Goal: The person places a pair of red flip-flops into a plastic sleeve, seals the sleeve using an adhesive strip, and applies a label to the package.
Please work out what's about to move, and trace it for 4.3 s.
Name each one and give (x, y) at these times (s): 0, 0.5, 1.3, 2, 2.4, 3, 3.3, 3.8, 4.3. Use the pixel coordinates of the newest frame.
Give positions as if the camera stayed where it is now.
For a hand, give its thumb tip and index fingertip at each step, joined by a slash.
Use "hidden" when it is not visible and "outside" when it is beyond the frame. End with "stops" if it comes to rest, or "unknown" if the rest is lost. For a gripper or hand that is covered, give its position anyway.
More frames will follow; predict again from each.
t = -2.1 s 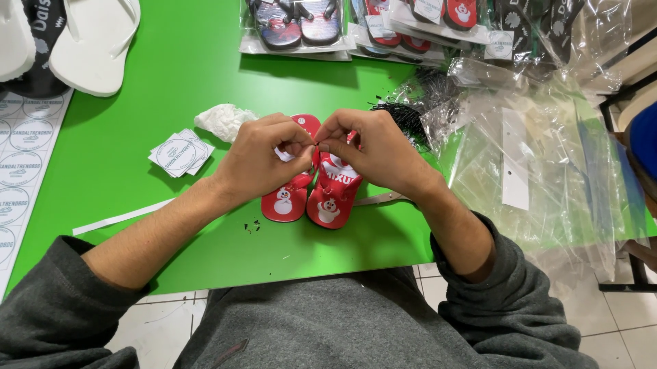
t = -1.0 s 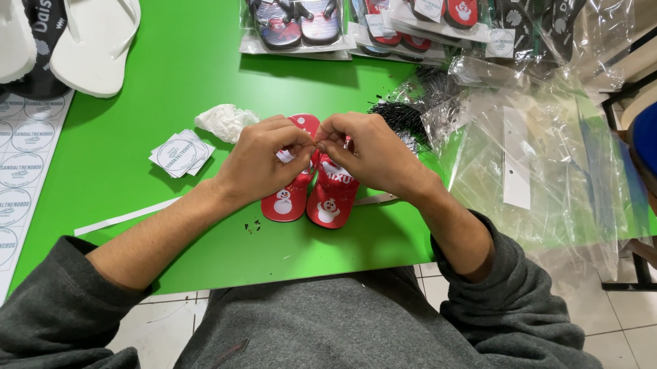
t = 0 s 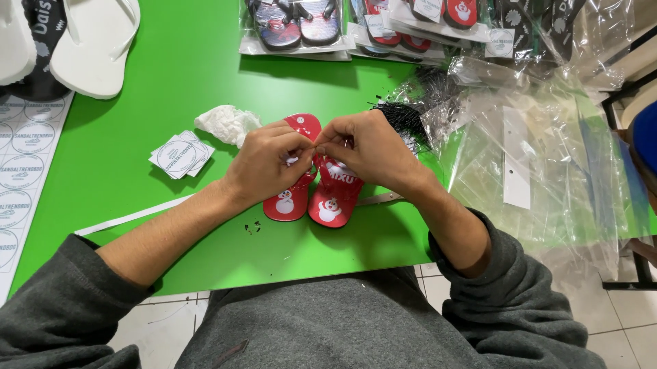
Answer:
red flip-flop: (293, 176) (293, 176) (293, 176) (293, 176) (293, 176) (293, 176) (289, 157) (293, 150) (304, 155)
crumpled white tissue: (226, 124) (226, 124) (226, 124) (241, 130) (258, 132) (292, 183) (280, 180) (272, 184) (278, 187)
left hand: (312, 150)/(310, 152) (313, 150)/(312, 154) (306, 148)/(288, 155) (246, 124)/(230, 111) (247, 98)/(243, 94) (292, 151)/(284, 140) (270, 142)/(275, 131) (261, 144)/(288, 133) (291, 132)/(294, 135)
right hand: (321, 151)/(318, 151) (324, 152)/(323, 153) (393, 112)/(388, 114) (396, 115)/(389, 123) (336, 127)/(335, 121) (290, 185)/(294, 152) (286, 195)/(289, 177) (282, 195)/(271, 184) (272, 182)/(270, 171)

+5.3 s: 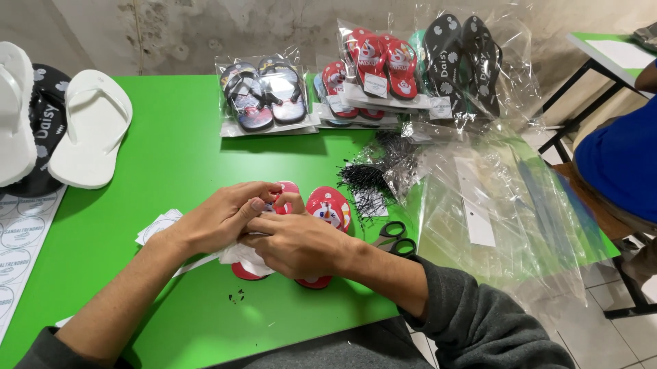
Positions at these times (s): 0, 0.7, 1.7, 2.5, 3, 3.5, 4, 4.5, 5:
red flip-flop: (267, 223) (273, 216) (274, 229) (271, 235) (274, 235) (276, 234) (277, 234) (271, 236) (270, 233)
crumpled white tissue: (246, 256) (252, 261) (259, 242) (259, 227) (252, 244) (252, 234) (255, 239) (252, 224) (263, 207)
left hand: (265, 196)/(268, 208) (271, 200)/(287, 194) (266, 194)/(284, 195) (263, 189)/(264, 218) (265, 192)/(270, 211) (265, 264)/(268, 164) (263, 266)/(271, 167) (265, 264)/(271, 167) (269, 266)/(269, 167)
right hand: (256, 248)/(248, 244) (262, 255)/(265, 253) (268, 237)/(259, 237) (257, 219)/(260, 219) (255, 231)/(260, 235) (256, 225)/(249, 224) (255, 236)/(263, 247) (248, 257)/(258, 225) (275, 200)/(274, 198)

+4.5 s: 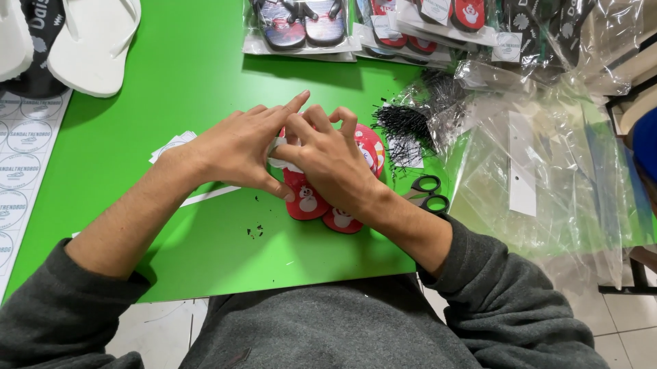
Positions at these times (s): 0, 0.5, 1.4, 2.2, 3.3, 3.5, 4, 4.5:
crumpled white tissue: (280, 156) (295, 138) (278, 155) (307, 129) (320, 149) (321, 156) (321, 136) (378, 109)
left hand: (290, 201)/(306, 92) (295, 204)/(303, 92) (290, 201)/(300, 91) (301, 200)/(299, 85) (301, 201)/(303, 92) (301, 201)/(304, 92) (302, 199)/(305, 96) (298, 190)/(308, 101)
right hand: (272, 191)/(287, 159) (307, 132)/(306, 130) (273, 179)/(285, 162) (319, 132)/(326, 131) (326, 147)/(344, 153) (328, 157)/(345, 163) (333, 132)/(342, 141) (390, 110)/(400, 118)

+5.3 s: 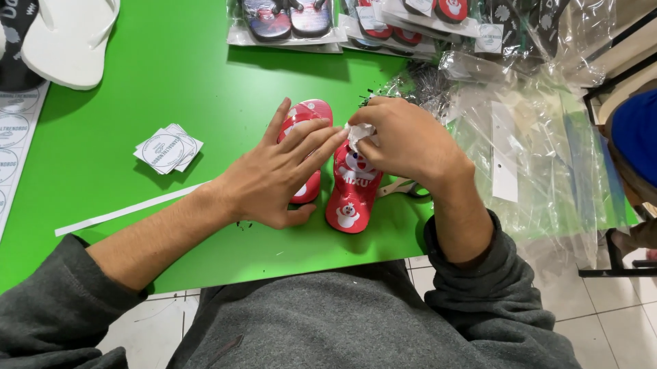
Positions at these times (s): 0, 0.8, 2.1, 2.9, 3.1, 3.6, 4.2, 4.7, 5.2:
red flip-flop: (355, 179) (339, 167) (342, 164) (344, 168) (344, 167) (344, 168) (344, 165) stops
crumpled white tissue: (360, 136) (335, 123) (325, 128) (315, 157) (320, 151) (321, 153) (349, 124) (353, 86) (349, 141)
left hand: (317, 204)/(344, 134) (333, 215)/(315, 209) (328, 212)/(317, 210) (330, 211)/(316, 208) (329, 210)/(316, 208) (330, 212)/(318, 208) (334, 217)/(326, 204) (333, 214)/(323, 205) (333, 211)/(320, 206)
right hand: (363, 137)/(351, 124) (338, 136)/(327, 119) (337, 131)/(325, 129) (330, 166)/(325, 175) (327, 154)/(323, 159) (329, 154)/(323, 159) (340, 130)/(331, 119) (359, 91)/(344, 96) (348, 133)/(354, 132)

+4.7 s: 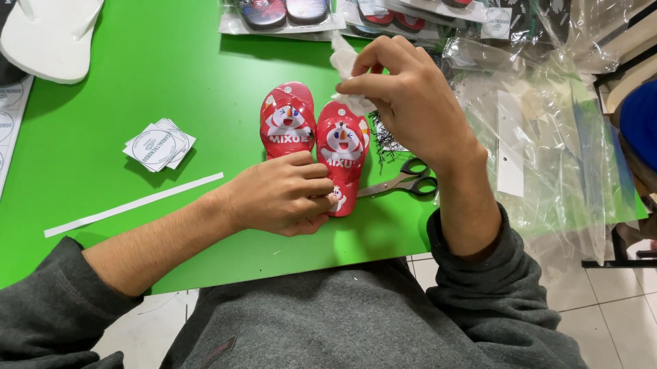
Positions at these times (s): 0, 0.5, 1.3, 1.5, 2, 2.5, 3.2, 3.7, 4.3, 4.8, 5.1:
red flip-flop: (341, 159) (339, 159) (324, 153) stops
crumpled white tissue: (350, 78) (348, 136) (313, 123) (320, 125) (349, 134) (335, 134) (341, 131) (354, 145) (348, 158) (346, 87) (320, 102)
left hand: (331, 212)/(320, 203) (331, 210)/(318, 204) (340, 208)/(327, 198) (344, 202)/(326, 199) (340, 202)/(323, 199) stops
right hand: (357, 83)/(341, 89) (347, 127)/(352, 126) (310, 114)/(317, 103) (316, 115)/(322, 107) (344, 123)/(348, 114) (332, 123)/(338, 110) (345, 133)/(351, 124) (351, 143)/(362, 141) (340, 154)/(351, 156) (331, 83)/(346, 85) (331, 100)/(323, 99)

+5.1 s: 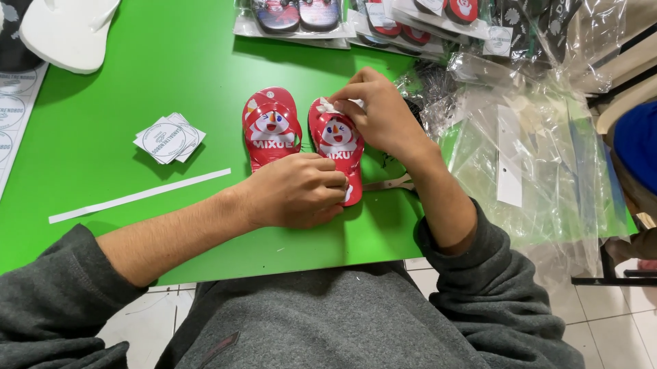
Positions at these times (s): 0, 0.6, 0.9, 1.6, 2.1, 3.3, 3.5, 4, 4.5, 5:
crumpled white tissue: (331, 106) (356, 113) (328, 99) (341, 122) hidden (352, 183) (356, 192) (351, 185) (345, 194) (350, 193)
left hand: (341, 203)/(331, 200) (341, 204)/(332, 200) (342, 202)/(331, 201) (340, 205)/(329, 199) (339, 200)/(323, 196) (340, 193)/(319, 192) (337, 192)/(323, 168) (332, 194)/(325, 153) (332, 194)/(325, 145) (329, 194)/(327, 139)
right hand: (341, 104)/(333, 103) (362, 120)/(356, 120) (336, 99)/(325, 95) (342, 122)/(340, 116) (327, 134)/(327, 138) (353, 173)/(346, 166) (349, 184)/(345, 175) (349, 182)/(340, 171) (333, 190)/(332, 186) (343, 186)/(326, 192)

